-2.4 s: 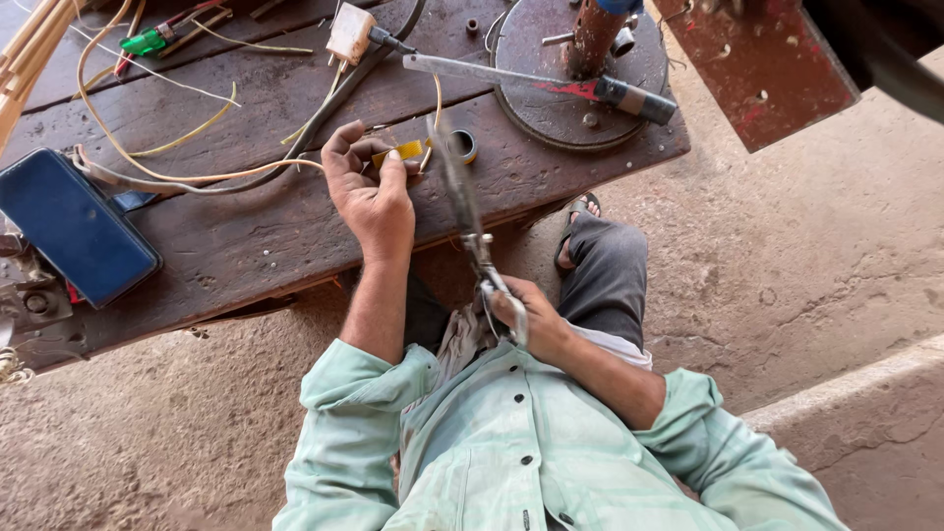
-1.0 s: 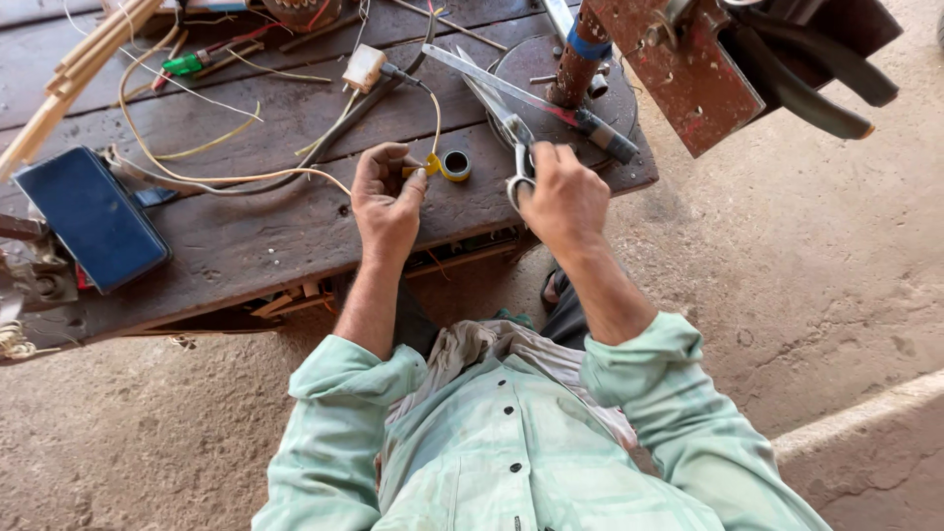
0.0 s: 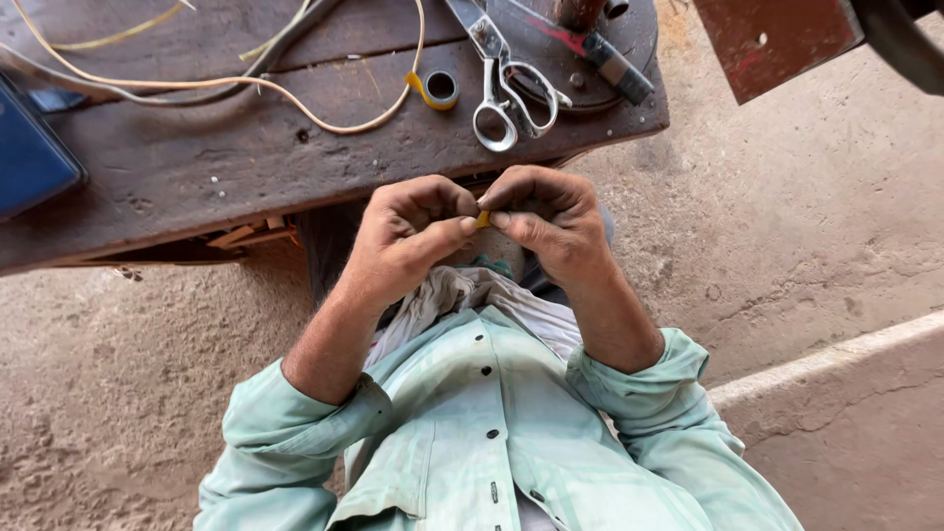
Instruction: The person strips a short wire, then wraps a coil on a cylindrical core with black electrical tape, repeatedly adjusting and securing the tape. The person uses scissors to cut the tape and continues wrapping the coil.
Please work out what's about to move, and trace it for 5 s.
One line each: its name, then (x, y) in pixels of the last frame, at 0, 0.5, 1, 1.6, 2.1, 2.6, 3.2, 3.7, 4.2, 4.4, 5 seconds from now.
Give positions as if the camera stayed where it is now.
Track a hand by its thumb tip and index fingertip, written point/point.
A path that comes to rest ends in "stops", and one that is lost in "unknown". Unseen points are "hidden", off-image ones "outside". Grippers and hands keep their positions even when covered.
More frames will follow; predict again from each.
strip of black tape: (482, 217) (491, 227) (493, 234) (495, 229) (499, 228) (496, 229) (506, 224) (500, 222) (507, 216) (503, 216) (494, 197)
left hand: (468, 224)/(471, 218) (478, 231)/(487, 228) (487, 238)/(489, 234) (485, 233)/(490, 229) (492, 235)/(498, 229) (489, 234)/(494, 231) (497, 232)/(502, 228) (495, 231)/(500, 227) (499, 228)/(501, 225) (495, 228)/(497, 224) (491, 218)/(481, 205)
right hand: (503, 222)/(494, 204) (508, 228)/(502, 209) (505, 240)/(507, 217) (505, 234)/(511, 214) (513, 235)/(517, 215) (508, 239)/(515, 219) (521, 229)/(527, 211) (503, 231)/(520, 211) (517, 223)/(530, 199) (507, 223)/(527, 202) (507, 220)/(506, 208)

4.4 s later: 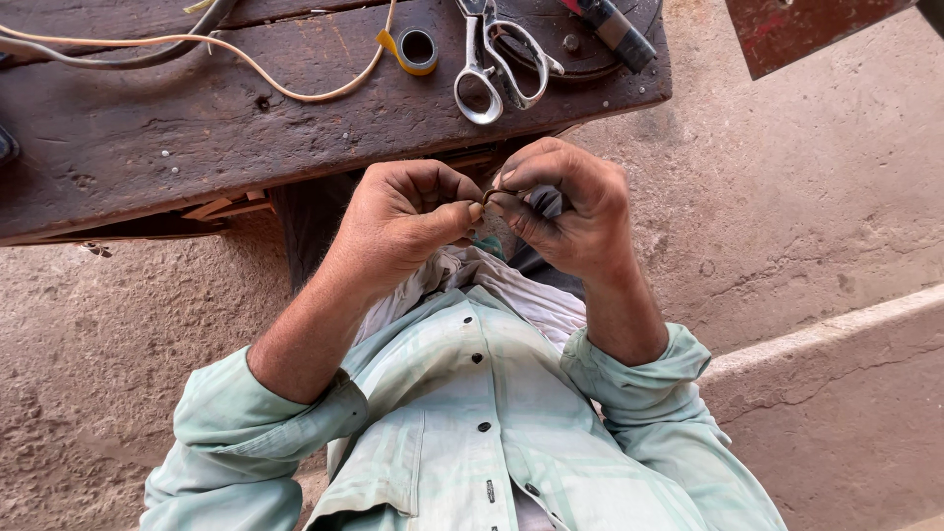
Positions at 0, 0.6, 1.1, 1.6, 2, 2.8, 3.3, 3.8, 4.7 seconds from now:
strip of black tape: (485, 198) (476, 177) (479, 188) (477, 195) (472, 189) (432, 192) (480, 196) (574, 139) hidden
yellow tape backing strip: hidden hidden hidden (477, 193) (487, 187) (504, 177) (542, 176) (576, 175) (576, 175)
left hand: (476, 210)/(480, 206) (472, 201)/(461, 185) (482, 212)/(459, 189) (467, 202)/(468, 198) (476, 212)/(451, 192) (382, 209)/(383, 194) (456, 209)/(468, 197) (535, 151)/(546, 102) unknown
right hand: (489, 205)/(512, 183) (489, 202)/(489, 189) (481, 203)/(488, 186) (494, 189)/(485, 182) (480, 201)/(478, 186) (544, 180)/(543, 173) (535, 201)/(533, 138) (595, 136)/(581, 110) unknown

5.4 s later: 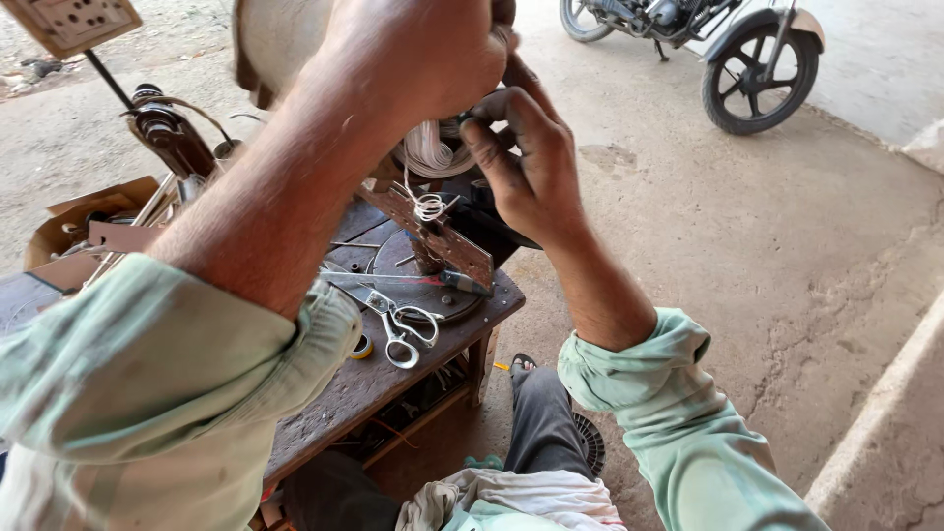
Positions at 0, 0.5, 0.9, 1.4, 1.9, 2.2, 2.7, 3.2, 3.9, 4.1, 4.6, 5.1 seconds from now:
strip of black tape: (469, 115) (450, 81) (447, 76) (455, 79) (455, 104) (404, 76) (439, 82) (441, 75) (469, 104) (445, 72) stops
white coil lead wire: hidden (407, 69) (432, 75) (437, 80) (417, 93) (403, 81) (416, 80) (415, 78) (426, 82) (431, 89) (432, 91) (421, 87)
left hand: (504, 47)/(482, 33) (430, 91)/(420, 36) (439, 95)/(441, 62) (435, 96)/(437, 78) (423, 107)/(430, 89) (403, 78)/(415, 71) (415, 94)/(414, 62) (424, 99)/(418, 64) (420, 90)/(422, 73) (427, 99)/(425, 87) (437, 106)/(438, 66) (428, 70)/(427, 65)
right hand: (466, 122)/(476, 128) (466, 86)/(465, 87) (459, 81)/(456, 76) (467, 84)/(463, 81) (477, 116)/(471, 109) (638, 158)/(616, 152) (454, 89)/(449, 89) (458, 82)/(450, 86) (504, 131)/(495, 134) (459, 46)/(462, 60) (392, 30)/(421, 42) (473, 82)/(457, 62)

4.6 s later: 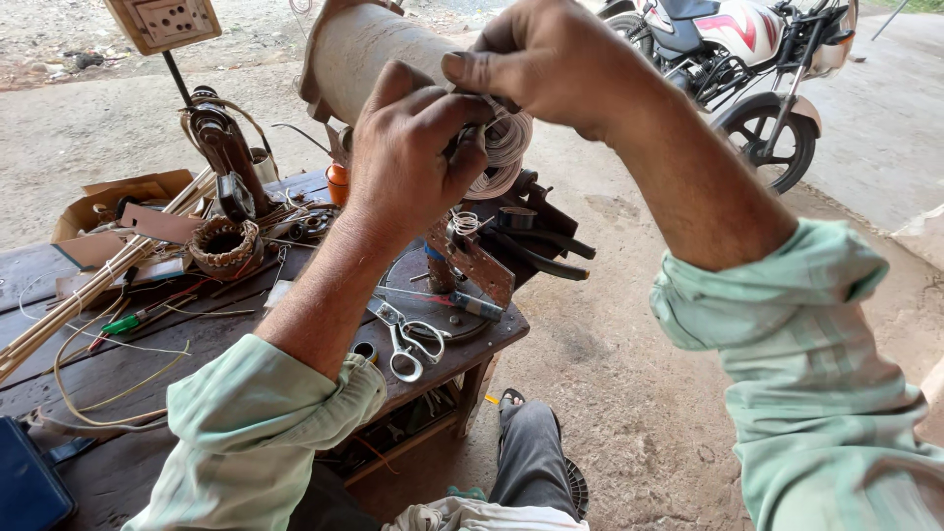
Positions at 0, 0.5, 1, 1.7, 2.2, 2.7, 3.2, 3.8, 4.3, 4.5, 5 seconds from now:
strip of black tape: (488, 106) (489, 109) (493, 139) (474, 96) (493, 88) (490, 90) (476, 73) (493, 97) (492, 90) (497, 96) (475, 67)
white coil lead wire: (475, 124) (465, 119) (469, 106) (469, 110) (478, 77) (477, 78) (466, 94) (478, 73) (480, 74) (494, 75) (474, 89)
left hand: (477, 137)/(484, 104) (472, 106)/(473, 102) (485, 137)/(492, 115) (482, 79)/(468, 49) (469, 95)/(474, 63) (484, 82)/(470, 56) (464, 42)/(461, 45) (464, 78)/(463, 41) (474, 75)/(471, 37) (491, 93)/(489, 63) (446, 53)/(450, 49)
right hand: (449, 70)/(470, 82) (512, 120)/(500, 102) (520, 99)/(510, 88) (486, 114)/(490, 95) (507, 63)/(501, 62) (509, 66)/(499, 65) (491, 94)/(499, 81) (507, 63)/(508, 65) (515, 65)/(508, 65) (517, 67)/(510, 64) (500, 85)/(502, 84)

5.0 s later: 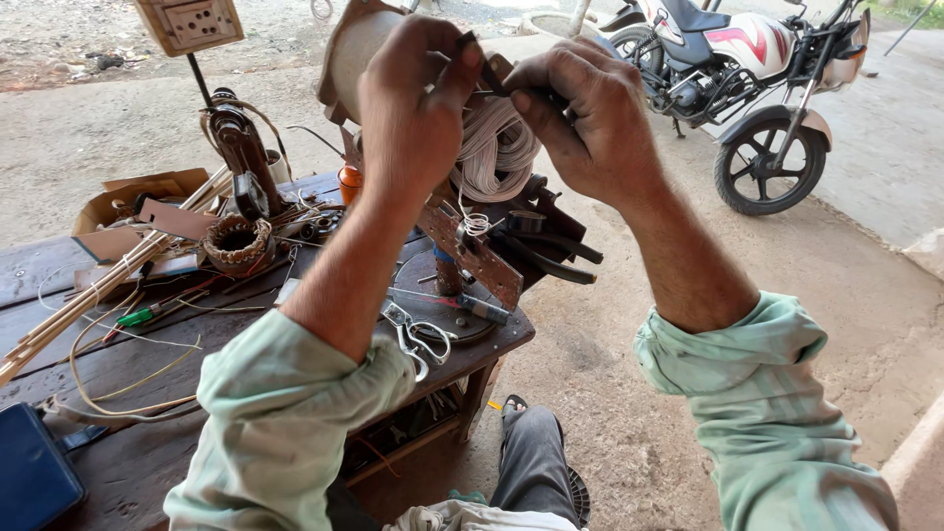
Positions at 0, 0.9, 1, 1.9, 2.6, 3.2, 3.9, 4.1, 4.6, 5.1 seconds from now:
strip of black tape: (490, 74) (508, 93) (508, 93) (486, 86) (509, 125) (505, 115) (514, 121) (509, 119) (506, 120) (495, 91)
white coil lead wire: (488, 94) (492, 90) (491, 92) (489, 101) (490, 115) (500, 107) (494, 108) (494, 107) (490, 113) (487, 100)
left hand: (463, 60)/(466, 56) (498, 95)/(494, 52) (490, 99)/(491, 58) (462, 79)/(458, 67) (469, 124)/(481, 62) (492, 107)/(490, 106) (482, 126)/(476, 52) (485, 114)/(476, 66) (514, 142)/(506, 133) (483, 78)/(487, 76)
right hand: (514, 91)/(516, 90) (519, 89)/(519, 81) (519, 91)/(518, 82) (504, 104)/(512, 93) (517, 120)/(514, 104) (518, 107)/(517, 96) (519, 112)/(519, 95) (526, 105)/(519, 94) (518, 106)/(518, 96) (506, 115)/(508, 94)

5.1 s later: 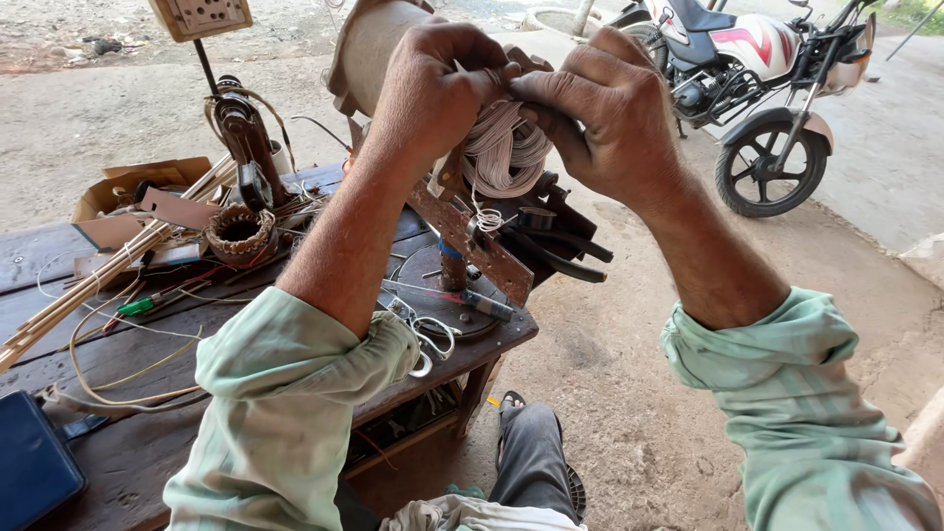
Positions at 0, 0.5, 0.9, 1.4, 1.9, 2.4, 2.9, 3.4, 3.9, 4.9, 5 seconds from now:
strip of black tape: (510, 86) (527, 117) (521, 121) (501, 91) (520, 109) (511, 98) (509, 102) (522, 114) (517, 121) (530, 105) (529, 107)
white coil lead wire: (501, 94) (508, 105) (506, 113) (495, 95) (511, 98) (509, 105) (504, 106) (512, 112) (513, 117) (516, 108) (515, 108)
left hand: (498, 72)/(501, 70) (506, 114)/(492, 55) (525, 140)/(514, 135) (504, 83)/(495, 80) (505, 120)/(499, 92) (489, 87)/(482, 86) (502, 86)/(501, 56) (487, 123)/(504, 112) (496, 124)/(501, 117) (506, 113)/(499, 102) (506, 115)/(501, 105)
right hand: (521, 110)/(525, 89) (540, 102)/(528, 94) (534, 103)/(535, 95) (515, 116)/(517, 98) (532, 96)/(513, 92) (525, 105)/(532, 97) (519, 121)/(528, 96) (512, 119)/(532, 95) (530, 139)/(538, 130) (549, 105)/(545, 92) (547, 107)/(546, 94)

